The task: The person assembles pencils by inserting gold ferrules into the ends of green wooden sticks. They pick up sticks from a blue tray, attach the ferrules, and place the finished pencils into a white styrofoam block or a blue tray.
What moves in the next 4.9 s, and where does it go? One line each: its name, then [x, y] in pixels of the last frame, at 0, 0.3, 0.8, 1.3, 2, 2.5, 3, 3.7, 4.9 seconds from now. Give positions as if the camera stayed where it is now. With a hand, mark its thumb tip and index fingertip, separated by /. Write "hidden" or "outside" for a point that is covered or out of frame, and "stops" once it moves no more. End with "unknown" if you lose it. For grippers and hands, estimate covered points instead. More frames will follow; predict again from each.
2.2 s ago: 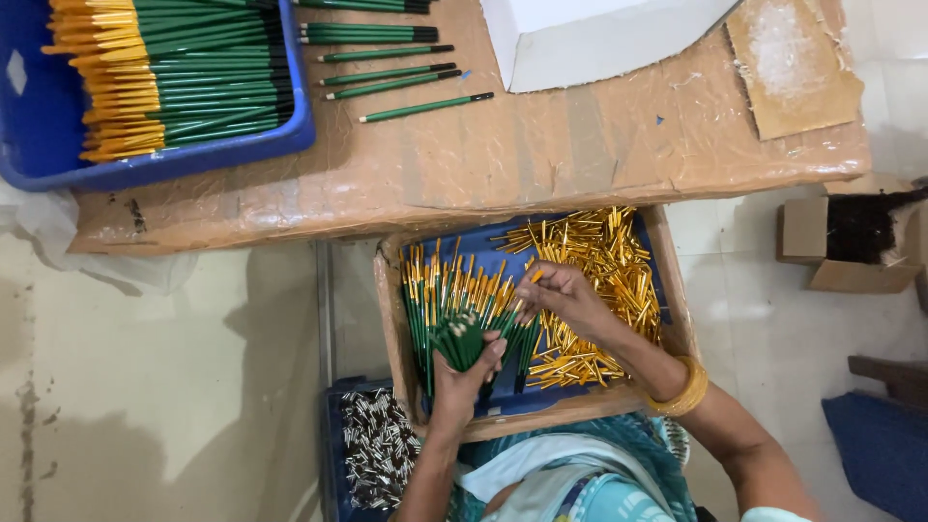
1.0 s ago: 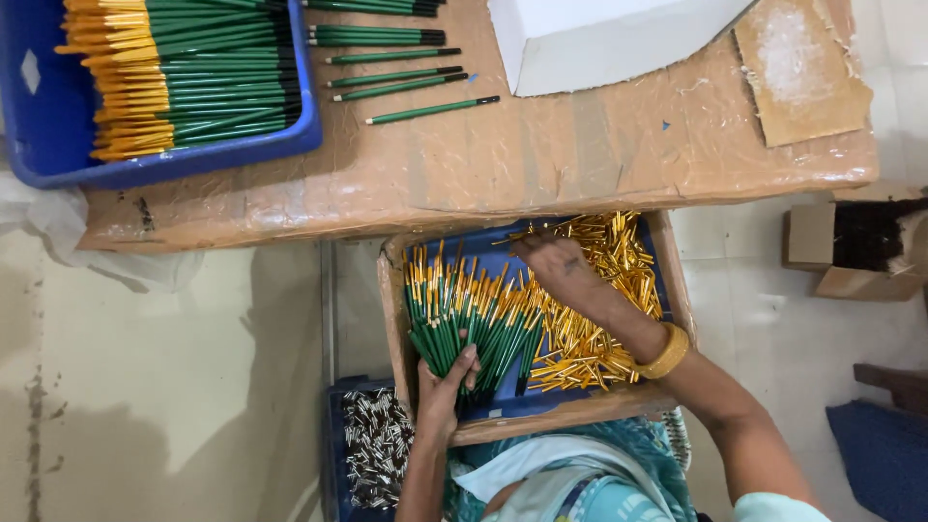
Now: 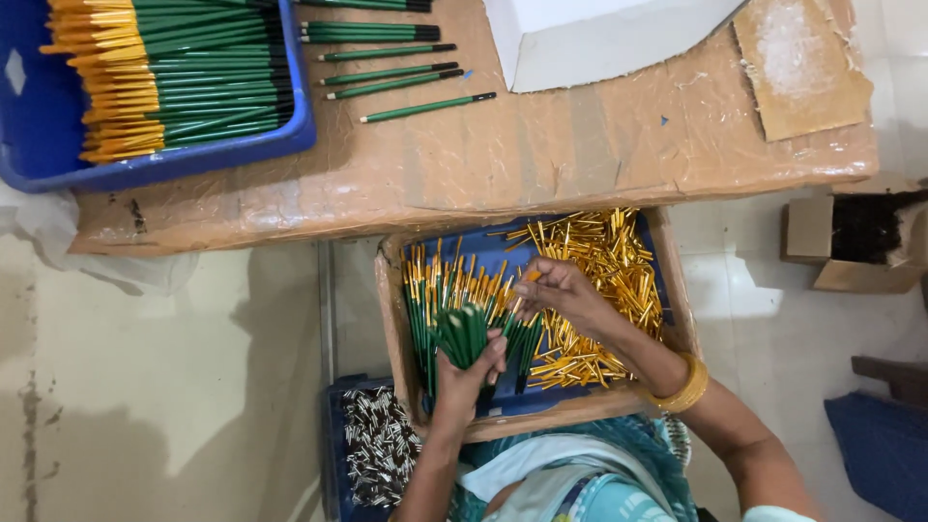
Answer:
bundle of green sticks: [463, 336] [455, 358] [440, 340] [446, 337] [448, 358] [443, 337] [456, 336] [445, 355] [448, 363]
left hand: [502, 343]/[501, 335] [480, 362]/[475, 356] [475, 345]/[473, 329] [485, 347]/[486, 335] [472, 364]/[472, 352] [477, 343]/[475, 326] [490, 346]/[493, 333] [474, 360]/[474, 354] [474, 366]/[465, 349]
right hand: [522, 285]/[521, 286] [522, 258]/[511, 247] [516, 260]/[510, 250] [516, 281]/[511, 289] [522, 259]/[529, 257] [518, 253]/[519, 243] [528, 276]/[523, 282] [513, 263]/[516, 266] [528, 265]/[513, 238]

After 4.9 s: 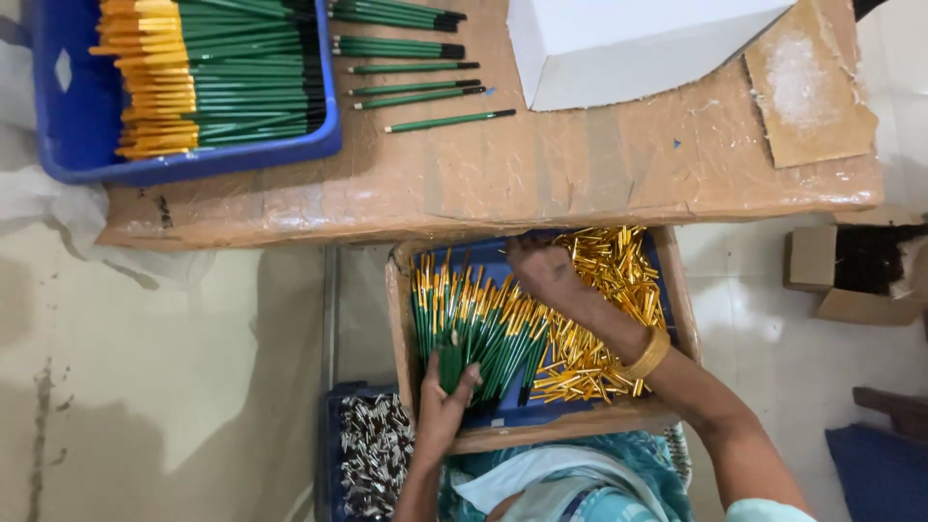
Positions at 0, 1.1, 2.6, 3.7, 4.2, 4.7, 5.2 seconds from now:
bundle of green sticks: [451, 362] [459, 365] [487, 362] [466, 339] [461, 360] [452, 341] [485, 363]
left hand: [477, 366]/[468, 349] [479, 372]/[477, 357] [496, 365]/[495, 342] [499, 351]/[501, 337] [479, 368]/[474, 354] [483, 349]/[488, 336] [490, 361]/[488, 343]
right hand: [531, 267]/[516, 240] [527, 289]/[509, 274] [522, 301]/[520, 312] [532, 287]/[532, 291] [543, 266]/[528, 251] [521, 286]/[514, 290] [514, 302]/[513, 309]

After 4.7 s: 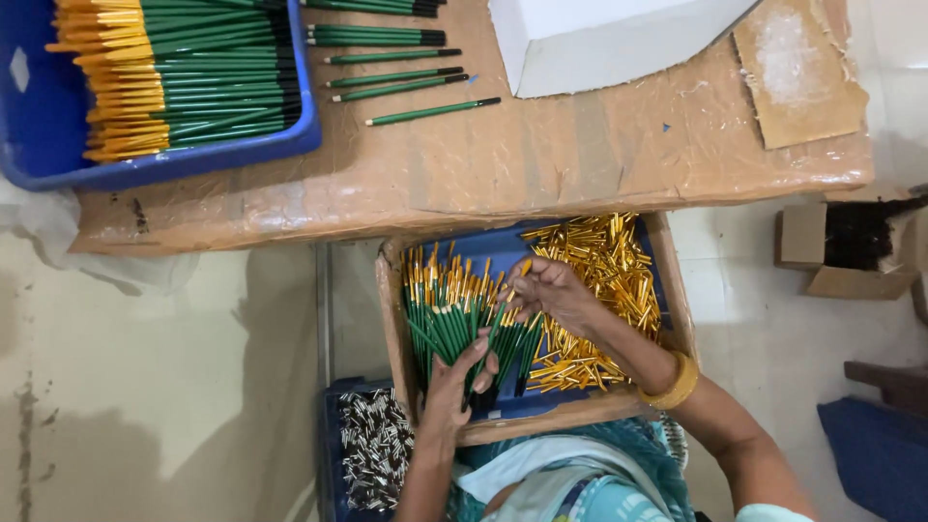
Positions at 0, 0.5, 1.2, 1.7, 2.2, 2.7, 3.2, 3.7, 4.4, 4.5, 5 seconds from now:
bundle of green sticks: [451, 335] [484, 355] [450, 338] [477, 347] [458, 362] [459, 333] [494, 359] [446, 359] [441, 340] [447, 333] [461, 336]
gold ferrule with bristles: hidden hidden [522, 258] [520, 292] hidden hidden hidden hidden hidden hidden hidden
gold ferrule with bristles: hidden hidden hidden hidden hidden [521, 282] [525, 303] hidden hidden hidden hidden
gold ferrule with bristles: hidden hidden hidden hidden hidden hidden hidden hidden hidden [527, 253] [526, 285]
left hand: [482, 342]/[487, 329] [489, 354]/[487, 336] [482, 345]/[482, 325] [497, 354]/[495, 335] [473, 362]/[471, 348] [486, 343]/[491, 330] [493, 369]/[495, 343] [463, 363]/[451, 343] [475, 343]/[470, 325] [479, 342]/[480, 323] [499, 341]/[500, 328]
right hand: [519, 278]/[512, 282] [513, 295]/[512, 301] [517, 265]/[516, 262] [512, 299]/[512, 304] [530, 257]/[528, 252] [520, 279]/[518, 285] [521, 302]/[521, 309] [543, 260]/[540, 261] [531, 258]/[529, 247] [527, 258]/[527, 254] [522, 282]/[521, 290]

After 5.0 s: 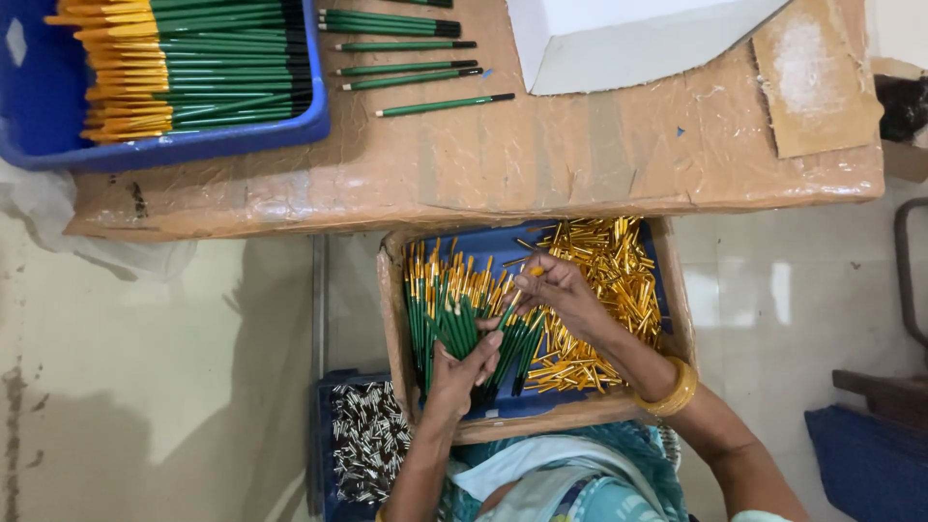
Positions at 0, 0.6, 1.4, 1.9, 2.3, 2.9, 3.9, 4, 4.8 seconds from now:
bundle of green sticks: [460, 332] [442, 345] [475, 355] [447, 339] [461, 336] [453, 361] [466, 339] [478, 350] [455, 333]
gold ferrule with bristles: hidden hidden hidden [523, 268] [525, 289] hidden hidden hidden hidden
left hand: [498, 338]/[499, 325] [465, 355]/[468, 339] [464, 369]/[458, 341] [475, 348]/[477, 328] [494, 348]/[496, 334] [471, 366]/[471, 359] [494, 352]/[496, 338] [486, 361]/[480, 340] [481, 346]/[488, 331]
right hand: [523, 280]/[522, 287] [513, 262]/[511, 254] [507, 283]/[511, 289] [510, 277]/[507, 276] [520, 292]/[516, 299] [525, 282]/[521, 265] [523, 287]/[522, 295] [519, 294]/[520, 305] [522, 277]/[519, 284]

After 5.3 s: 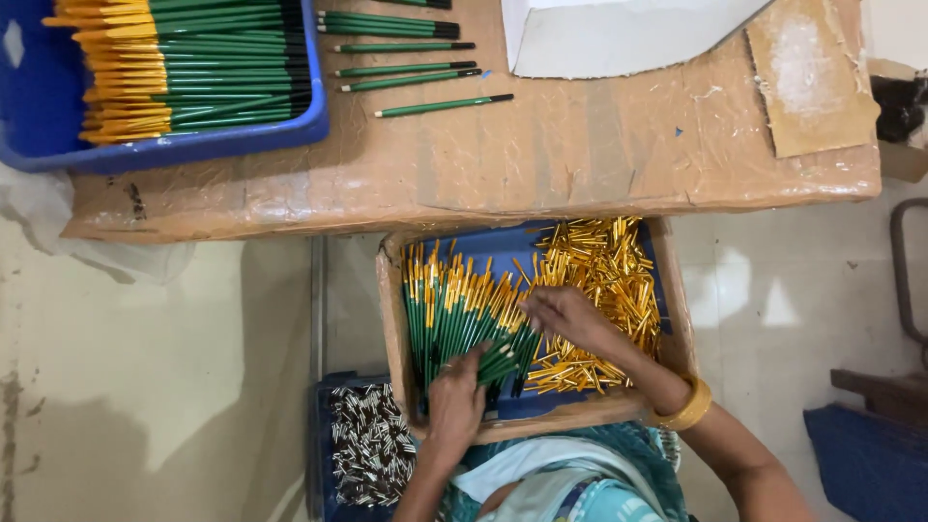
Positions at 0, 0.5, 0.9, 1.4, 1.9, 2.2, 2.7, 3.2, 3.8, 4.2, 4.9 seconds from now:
bundle of green sticks: [492, 362] [467, 343] [467, 336] [457, 334] [475, 352] [443, 355] [454, 340] [481, 359] [437, 354] [447, 347] [494, 351]
gold ferrule with bristles: hidden hidden hidden hidden hidden hidden hidden hidden hidden [540, 251] [532, 299]
left hand: [478, 380]/[485, 343] [478, 356]/[480, 340] [470, 353]/[460, 331] [484, 348]/[493, 332] [472, 363]/[466, 345] [457, 365]/[461, 355] [477, 353]/[486, 338] [482, 375]/[482, 346] [457, 363]/[456, 341] [471, 361]/[470, 339] [500, 356]/[500, 338]
right hand: [524, 307]/[530, 324] [529, 285]/[528, 275] [521, 274]/[510, 271] [532, 269]/[525, 276] [499, 285]/[497, 291] [526, 269]/[509, 250] [517, 280]/[516, 288] [515, 300]/[517, 308] [540, 251]/[538, 231] [549, 255]/[552, 248] [528, 299]/[526, 305]

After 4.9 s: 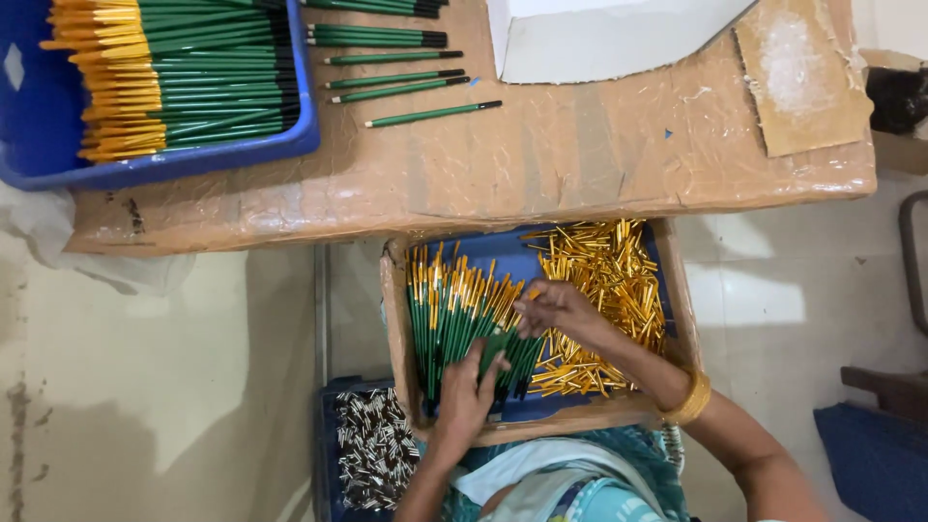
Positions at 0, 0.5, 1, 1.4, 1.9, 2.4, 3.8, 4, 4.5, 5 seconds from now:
bundle of green sticks: [492, 352] [459, 346] [470, 343] [475, 350] [468, 337] [478, 339] [471, 345] [471, 336] [481, 343] [450, 357]
gold ferrule with bristles: hidden hidden hidden hidden [536, 265] [522, 297] hidden hidden hidden hidden
gold ferrule with bristles: hidden hidden hidden hidden hidden hidden hidden [536, 249] [526, 292] hidden
left hand: [498, 357]/[498, 339] [477, 359]/[480, 338] [499, 356]/[502, 336] [477, 354]/[481, 330] [486, 354]/[482, 328] [498, 356]/[507, 348] [480, 358]/[479, 334] [489, 352]/[496, 329] [500, 352]/[504, 335] [464, 372]/[456, 348]
right hand: [524, 300]/[523, 305] [530, 254]/[528, 242] [525, 296]/[525, 301] [545, 255]/[558, 253] [532, 269]/[530, 268] [520, 307]/[517, 312] [533, 247]/[527, 230] [540, 257]/[538, 252] [520, 297]/[520, 299] [525, 259]/[519, 252]

